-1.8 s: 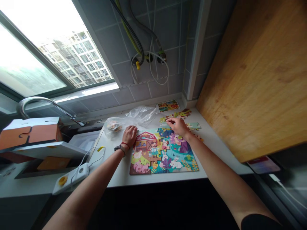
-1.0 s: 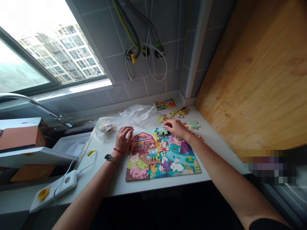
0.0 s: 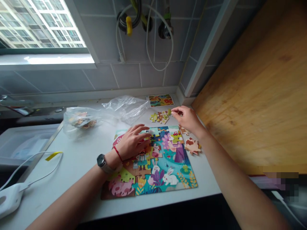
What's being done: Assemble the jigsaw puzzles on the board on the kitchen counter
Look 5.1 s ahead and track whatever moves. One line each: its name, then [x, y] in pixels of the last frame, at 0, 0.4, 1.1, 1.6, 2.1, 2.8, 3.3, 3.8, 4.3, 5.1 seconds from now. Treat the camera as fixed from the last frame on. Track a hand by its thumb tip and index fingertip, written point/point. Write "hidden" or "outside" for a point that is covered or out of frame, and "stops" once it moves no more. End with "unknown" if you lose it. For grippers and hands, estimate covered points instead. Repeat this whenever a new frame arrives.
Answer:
yellow-green puzzle piece: [154, 118] [154, 118] [154, 118] [154, 118] [154, 118] [155, 118] [155, 127] [159, 125] [154, 137] [152, 140]
left hand: [149, 140]/[153, 137] [149, 144]/[153, 138] [148, 140]/[151, 132] [146, 137]/[149, 134] [147, 137]/[148, 135] [149, 141]/[152, 138] [148, 139]/[151, 135] [147, 139]/[151, 133] [138, 136]/[149, 132] [138, 139]/[150, 137]
right hand: [172, 113]/[170, 113] [170, 120]/[167, 118] [157, 136]/[154, 130] [157, 136]/[151, 133] [166, 123]/[162, 117] [157, 121]/[154, 113] [159, 127]/[158, 123] [163, 125]/[169, 123] [156, 136]/[156, 133] [155, 139]/[153, 137]

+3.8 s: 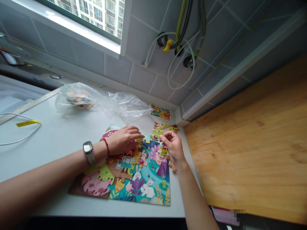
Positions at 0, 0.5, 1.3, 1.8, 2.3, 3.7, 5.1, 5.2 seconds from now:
yellow-green puzzle piece: [157, 134] [147, 143] [144, 145] stops
left hand: [139, 142]/[144, 139] [132, 137]/[143, 136] [131, 139]/[142, 141] [132, 143]/[142, 148] stops
right hand: [160, 135]/[164, 136] [150, 143]/[149, 140] [146, 145]/[145, 143] [153, 139]/[150, 139] [148, 147]/[148, 140] [157, 134]/[158, 131] [150, 137]/[149, 132] [151, 137]/[150, 132]

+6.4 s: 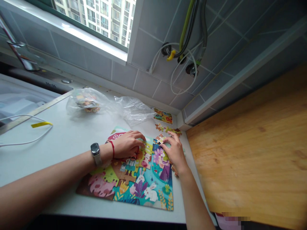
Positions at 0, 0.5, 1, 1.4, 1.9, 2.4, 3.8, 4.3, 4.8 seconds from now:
brown and green puzzle piece with white fence: [161, 139] [162, 135] [151, 146] [150, 146] [153, 148] [158, 147] [157, 164] [146, 175] [145, 175]
left hand: [135, 145]/[144, 149] [136, 145]/[144, 148] [139, 144]/[149, 142] [137, 143]/[149, 135] [140, 143]/[148, 138] [142, 144]/[146, 144] [142, 147]/[145, 146] stops
right hand: [162, 143]/[162, 143] [164, 142]/[164, 140] [151, 151]/[152, 139] [150, 153]/[150, 140] [153, 155]/[151, 141] [157, 148]/[153, 139] [157, 161]/[154, 159] [147, 176]/[149, 170] [147, 173]/[148, 170]

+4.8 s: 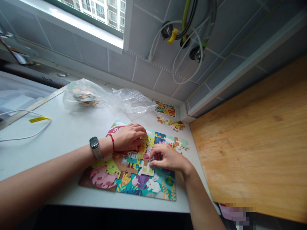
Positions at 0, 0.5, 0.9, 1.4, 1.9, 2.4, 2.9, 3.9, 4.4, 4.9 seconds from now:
brown and green puzzle piece with white fence: [146, 168] [144, 169] [144, 169] [145, 168] [145, 168] [144, 168] [144, 167] [144, 164] [147, 154] [181, 141]
left hand: [144, 140]/[146, 139] [145, 141]/[147, 139] [140, 172]/[155, 143] [140, 171]/[154, 144] [139, 171]/[154, 144] [137, 170]/[153, 144] [139, 163]/[152, 143] [139, 161]/[151, 144] [142, 159]/[152, 142] [143, 138]/[150, 141]
right hand: [149, 166]/[150, 162] [146, 166]/[152, 165] [146, 167]/[152, 166] [150, 164]/[157, 160] [150, 163]/[157, 161] [147, 164]/[151, 161] [144, 174]/[144, 163] [147, 171]/[142, 164] [149, 161]/[153, 160] [176, 146]/[176, 136]

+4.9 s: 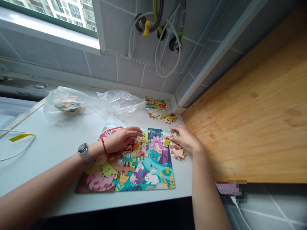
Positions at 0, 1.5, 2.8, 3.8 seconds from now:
cream and brown cow-patterned puzzle piece: [178, 151] [178, 151] [179, 151] [185, 153]
left hand: [136, 137]/[144, 137] [140, 142]/[143, 138] [137, 139]/[142, 138] [140, 142]/[141, 141]
right hand: [170, 138]/[169, 129] [162, 148]/[158, 133] [175, 156]/[177, 142] [189, 158]/[190, 152]

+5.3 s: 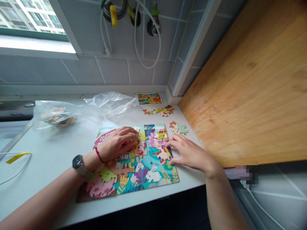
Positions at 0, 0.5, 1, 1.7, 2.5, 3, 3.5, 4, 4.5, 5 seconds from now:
cream and brown cow-patterned puzzle piece: [164, 155] [164, 154] [163, 145] [163, 145] [159, 142] [139, 160] [139, 163] [139, 164] [142, 165] [142, 165]
left hand: [136, 142]/[140, 139] [135, 140]/[139, 139] [136, 141]/[140, 139] [136, 142]/[140, 138] [128, 135]/[134, 130] [131, 137]/[135, 132] stops
right hand: [170, 159]/[165, 149] [169, 161]/[166, 151] [169, 151]/[166, 138] [166, 153]/[165, 142] [162, 150]/[161, 138] [142, 169]/[141, 162] [144, 167]/[137, 162] [147, 158]/[133, 153] [143, 173]/[139, 159] [144, 171]/[138, 160]

